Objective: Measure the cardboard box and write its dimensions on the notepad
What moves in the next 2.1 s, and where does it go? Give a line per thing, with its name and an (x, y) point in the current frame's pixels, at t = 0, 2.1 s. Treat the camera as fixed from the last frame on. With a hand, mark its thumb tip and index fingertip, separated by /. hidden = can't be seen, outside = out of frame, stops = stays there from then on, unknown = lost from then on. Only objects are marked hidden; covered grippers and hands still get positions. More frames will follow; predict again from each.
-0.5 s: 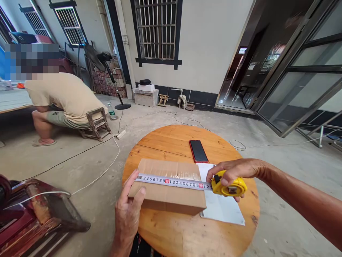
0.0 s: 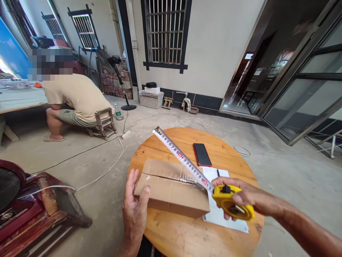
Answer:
brown cardboard box: (172, 188) (167, 174)
left hand: (146, 183)/(133, 170) (148, 192)/(134, 180)

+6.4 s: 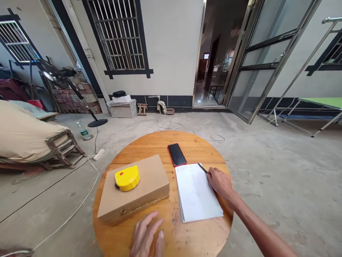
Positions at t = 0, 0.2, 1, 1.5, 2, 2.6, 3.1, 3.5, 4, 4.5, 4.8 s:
black pen: (204, 169) (209, 166) (214, 174) (217, 174) (214, 175) (211, 175) (174, 154) (179, 153) (205, 175) (210, 167) (204, 168)
left hand: (157, 231)/(161, 220) (151, 215)/(153, 202) (164, 205)/(168, 190) (195, 213)/(197, 199) (196, 217)/(196, 200) (200, 229)/(197, 209) (199, 227)/(196, 206) (198, 234)/(195, 211) (191, 205)/(191, 204) (191, 207)/(188, 197) (189, 201)/(188, 194)
right hand: (210, 174)/(211, 176) (214, 173)/(213, 177) (221, 182)/(216, 182) (222, 182)/(217, 181) (219, 182)/(215, 181) (216, 183)/(214, 183) (175, 161)/(177, 157) (179, 157)/(182, 156) (202, 170)/(198, 166) (208, 165)/(203, 168) (197, 166)/(197, 170)

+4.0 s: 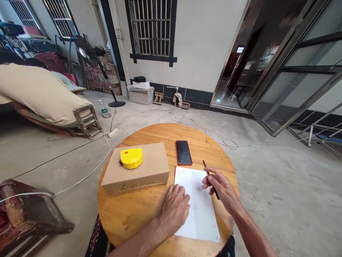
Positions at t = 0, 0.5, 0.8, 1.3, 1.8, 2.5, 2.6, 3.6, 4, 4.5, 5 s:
black pen: (211, 180) (219, 174) (211, 173) (205, 176) (203, 178) (201, 177) stops
left hand: (188, 205)/(188, 204) (188, 207)/(187, 196) (187, 200)/(187, 193) (187, 201)/(190, 188) (188, 198)/(191, 184) stops
right hand: (209, 174)/(205, 168) (217, 171)/(210, 172) (204, 168)/(203, 172) (195, 169)/(192, 171) (191, 172)/(190, 176) stops

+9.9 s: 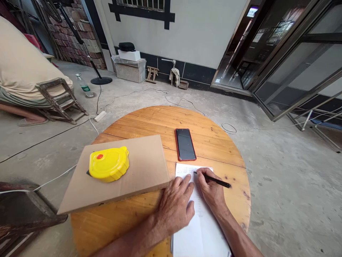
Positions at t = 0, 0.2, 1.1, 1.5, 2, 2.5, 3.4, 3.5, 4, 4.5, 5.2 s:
black pen: (212, 179) (212, 179) (221, 179) (210, 182) (208, 188) (211, 179) (205, 170) stops
left hand: (190, 202)/(195, 186) (190, 202)/(195, 186) (191, 202)/(195, 185) (192, 205)/(194, 186) (189, 242)/(189, 211) (189, 240)/(190, 209) (190, 241)/(190, 207) (193, 240)/(190, 205) (195, 236)/(191, 203) (192, 235)/(191, 205) (54, 250)/(52, 220)
right hand: (198, 171)/(197, 176) (199, 172)/(197, 177) (207, 168)/(205, 165) (205, 175)/(201, 161) (207, 176)/(197, 165) (212, 167)/(203, 160) (182, 149)/(189, 144) (184, 148)/(190, 146) (179, 157)/(188, 149) (203, 156)/(204, 152) (192, 183)/(188, 173)

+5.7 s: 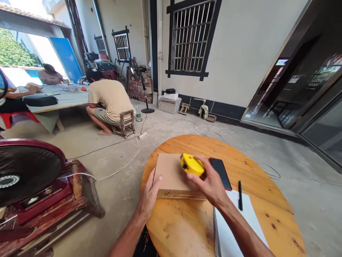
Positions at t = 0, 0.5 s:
brown cardboard box: (179, 176) (183, 191)
yellow tape measure: (192, 166) (238, 200)
left hand: (160, 174)/(160, 166) (154, 209)/(147, 190)
right hand: (189, 174)/(193, 158) (243, 207)/(235, 189)

